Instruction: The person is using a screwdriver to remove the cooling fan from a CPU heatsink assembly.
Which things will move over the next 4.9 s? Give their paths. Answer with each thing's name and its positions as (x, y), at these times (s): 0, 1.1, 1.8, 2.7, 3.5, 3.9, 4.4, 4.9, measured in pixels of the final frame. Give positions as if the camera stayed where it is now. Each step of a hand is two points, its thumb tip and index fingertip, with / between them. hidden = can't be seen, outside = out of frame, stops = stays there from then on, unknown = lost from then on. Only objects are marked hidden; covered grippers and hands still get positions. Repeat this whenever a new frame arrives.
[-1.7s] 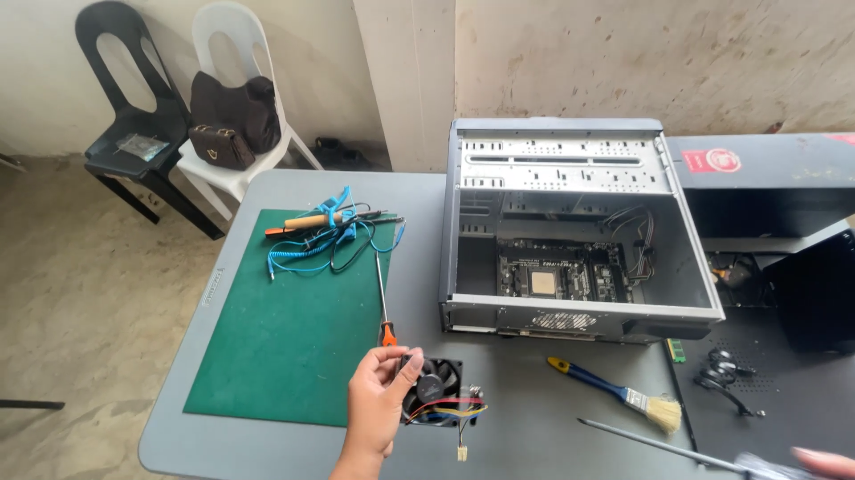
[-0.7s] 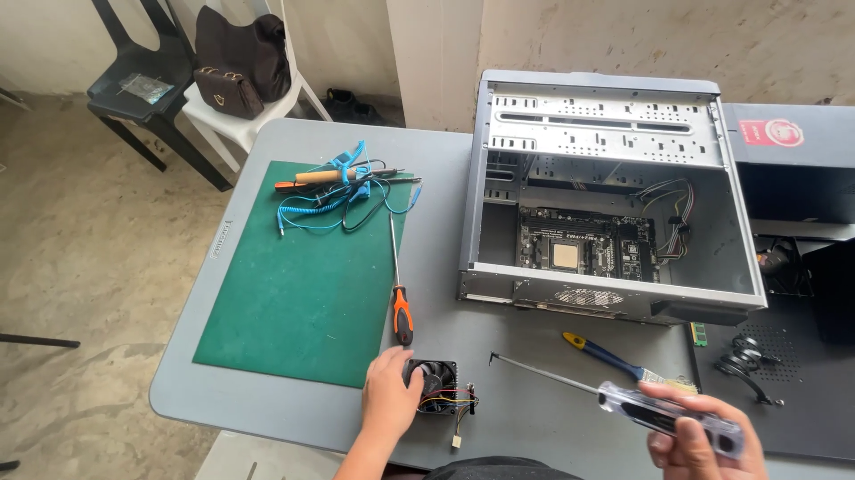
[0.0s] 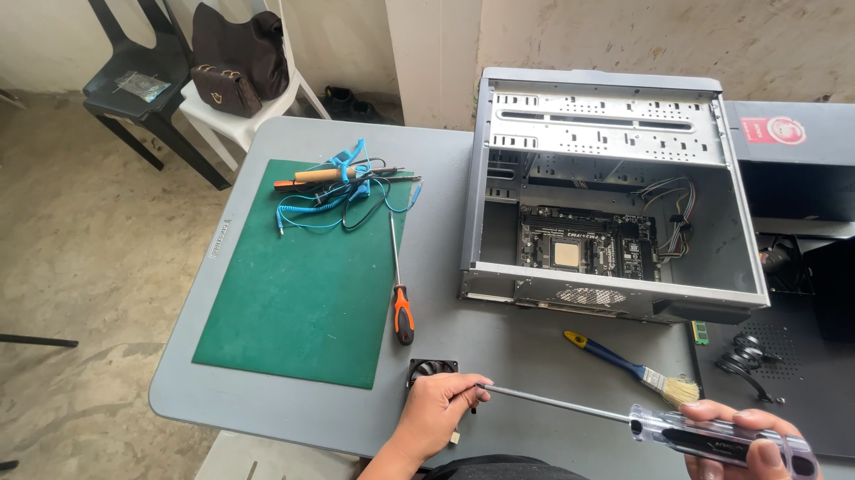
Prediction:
black CPU cooling fan with heatsink: (433, 372) (447, 382) (494, 393) (493, 389) (495, 387) (495, 389) (494, 389) (499, 383)
clear-handled screwdriver: (655, 424) (578, 372) (578, 377) (578, 381) (585, 384) (586, 383) (567, 379) (550, 355)
left hand: (478, 390)/(491, 386) (469, 399)/(446, 350) (510, 397)/(486, 360) (509, 397)/(485, 361) (511, 394)/(486, 359) (510, 395)/(487, 360) (511, 397)/(486, 358) (516, 414)/(501, 350)
right hand: (756, 443)/(741, 426) (620, 358)/(614, 356) (596, 369)/(597, 355) (595, 371)/(598, 362) (599, 378)/(600, 366) (603, 376)/(601, 365) (566, 377)/(575, 352) (557, 362)/(569, 342)

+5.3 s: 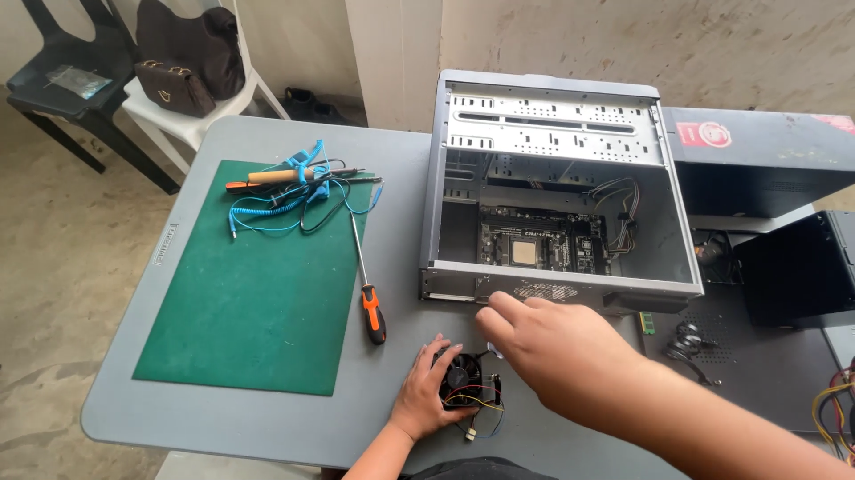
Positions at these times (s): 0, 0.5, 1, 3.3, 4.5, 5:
black CPU cooling fan with heatsink: (461, 379) (463, 368) (462, 367) (489, 383) (463, 368) (462, 369)
clear-handled screwdriver: (493, 349) (503, 335) hidden (513, 309) (509, 338) (511, 334)
left hand: (478, 409)/(460, 349) (472, 396)/(444, 338) (468, 397)/(444, 338) (518, 327)/(526, 302) (468, 398)/(450, 333) (469, 395)/(444, 339)
right hand: (539, 350)/(507, 336) (502, 339)/(513, 310) (534, 325)/(511, 317) unknown

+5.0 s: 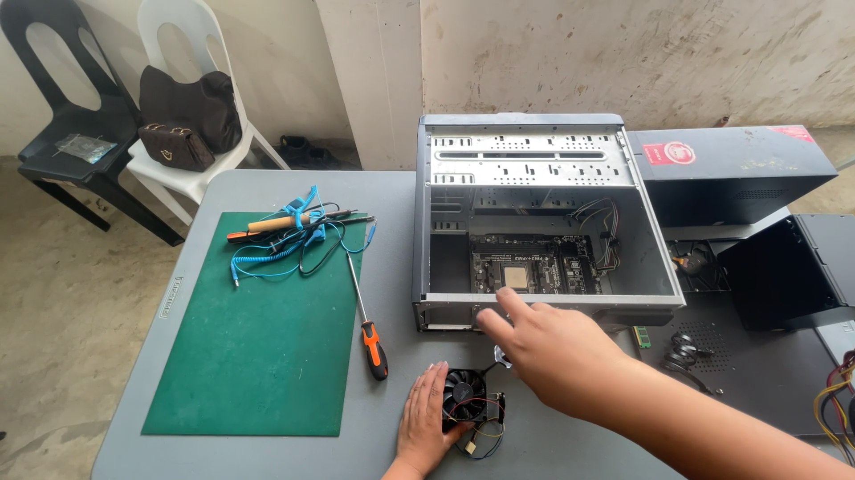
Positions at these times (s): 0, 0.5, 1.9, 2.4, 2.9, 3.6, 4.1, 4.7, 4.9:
clear-handled screwdriver: (501, 356) (492, 361) (490, 354) (494, 340) (491, 361) (529, 340) (529, 341) (565, 352) (594, 360)
left hand: (472, 420)/(443, 366) (474, 422)/(434, 369) (469, 427)/(446, 370) (476, 427)/(446, 372) (472, 424)/(447, 373) (474, 436)/(445, 370) (480, 438)/(473, 411) (420, 455)/(414, 461) (405, 444)/(409, 445)
right hand: (520, 366)/(495, 322) (539, 357)/(505, 351) (490, 315)/(502, 359) (491, 294)/(516, 334) (469, 355)/(484, 396) (501, 328)/(505, 342) (495, 330)/(498, 340) (537, 338)/(535, 346) (574, 343)/(568, 348)

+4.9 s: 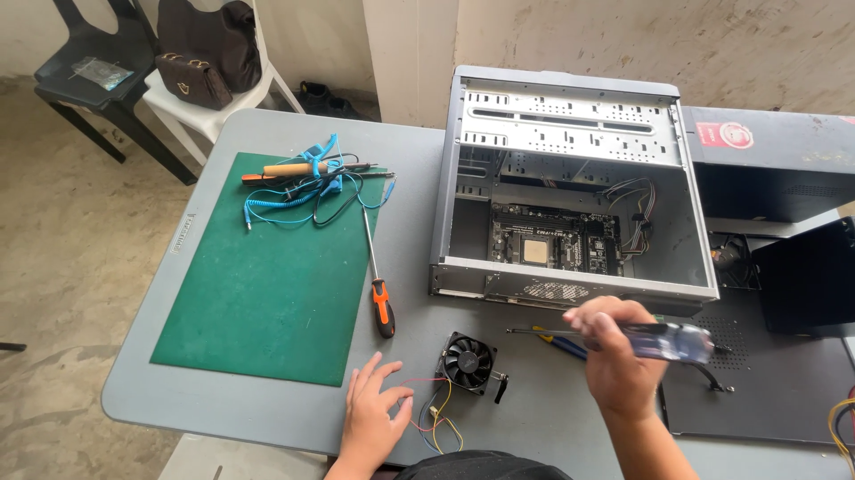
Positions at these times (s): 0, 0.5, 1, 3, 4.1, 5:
clear-handled screwdriver: (621, 340) (701, 392) (714, 421) (608, 380) (589, 372) (557, 377)
left hand: (408, 400)/(412, 402) (507, 397)/(510, 369) (487, 378)/(496, 365) unknown
right hand: (601, 321)/(595, 325) (743, 378)/(707, 384) (815, 418)/(761, 426) (590, 372)/(589, 387) (570, 362)/(570, 376) (551, 385)/(578, 335)

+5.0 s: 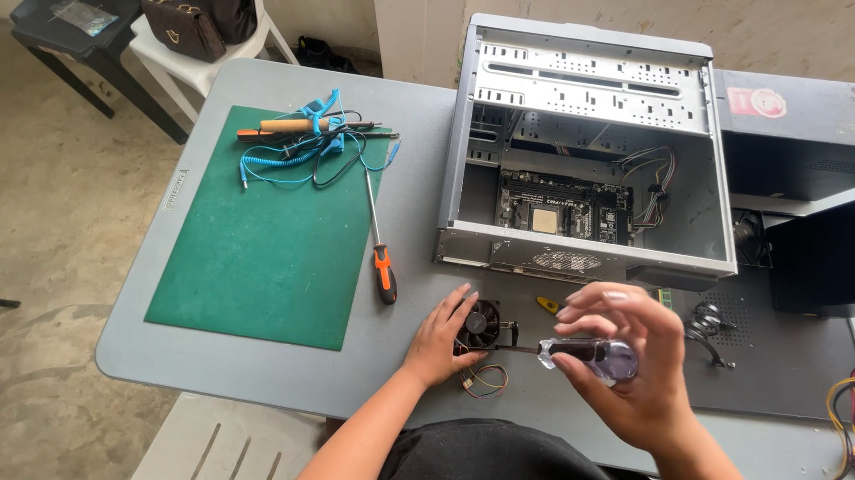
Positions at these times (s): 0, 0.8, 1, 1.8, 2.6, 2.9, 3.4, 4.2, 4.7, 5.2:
clear-handled screwdriver: (568, 353) (546, 355) (544, 352) (544, 355) (543, 354) (545, 349) (527, 355) stops
left hand: (482, 354)/(475, 296) (474, 351)/(454, 286) (473, 354)/(451, 289) (450, 354)/(443, 325) (458, 302)/(471, 311) (450, 282)/(461, 293) (446, 358)/(448, 351) (469, 344)/(461, 361) (453, 350)/(461, 355) (452, 350)/(451, 367)
right hand: (560, 360)/(593, 310) (555, 373)/(572, 339) (595, 372)/(559, 340) (557, 378)/(551, 343) (561, 379)/(566, 360) (565, 369)/(575, 358) (549, 371)/(554, 366) stops

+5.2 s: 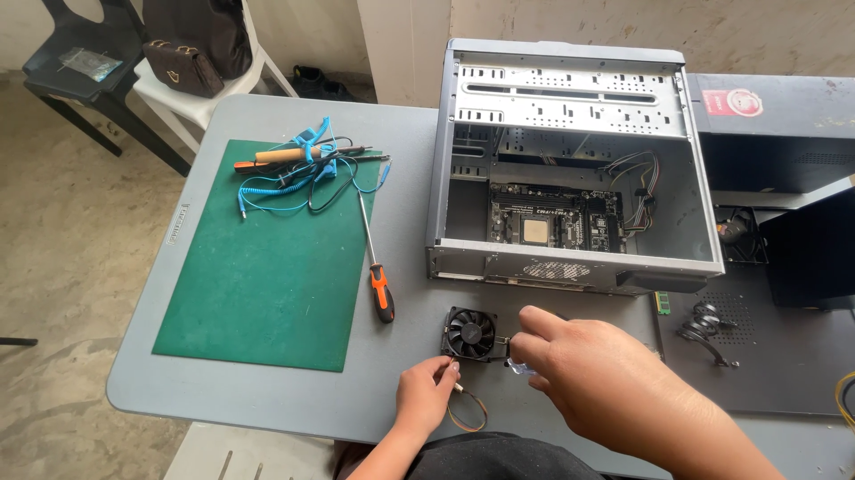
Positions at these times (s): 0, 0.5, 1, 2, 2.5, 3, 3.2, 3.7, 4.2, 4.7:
clear-handled screwdriver: (517, 364) (518, 365) (522, 365) (530, 356) stops
left hand: (453, 365)/(453, 382) (448, 358)/(457, 369) (455, 362)/(463, 371) (434, 352)/(437, 357) (437, 336)/(447, 338) (438, 335)/(440, 345) (444, 349)/(444, 359) (436, 341)/(443, 349) (450, 334)/(441, 344) (443, 339)/(447, 343)
right hand: (535, 380)/(547, 376) (536, 384)/(543, 374) (535, 383)/(546, 373) (538, 371)/(548, 358) (539, 372)/(550, 360) stops

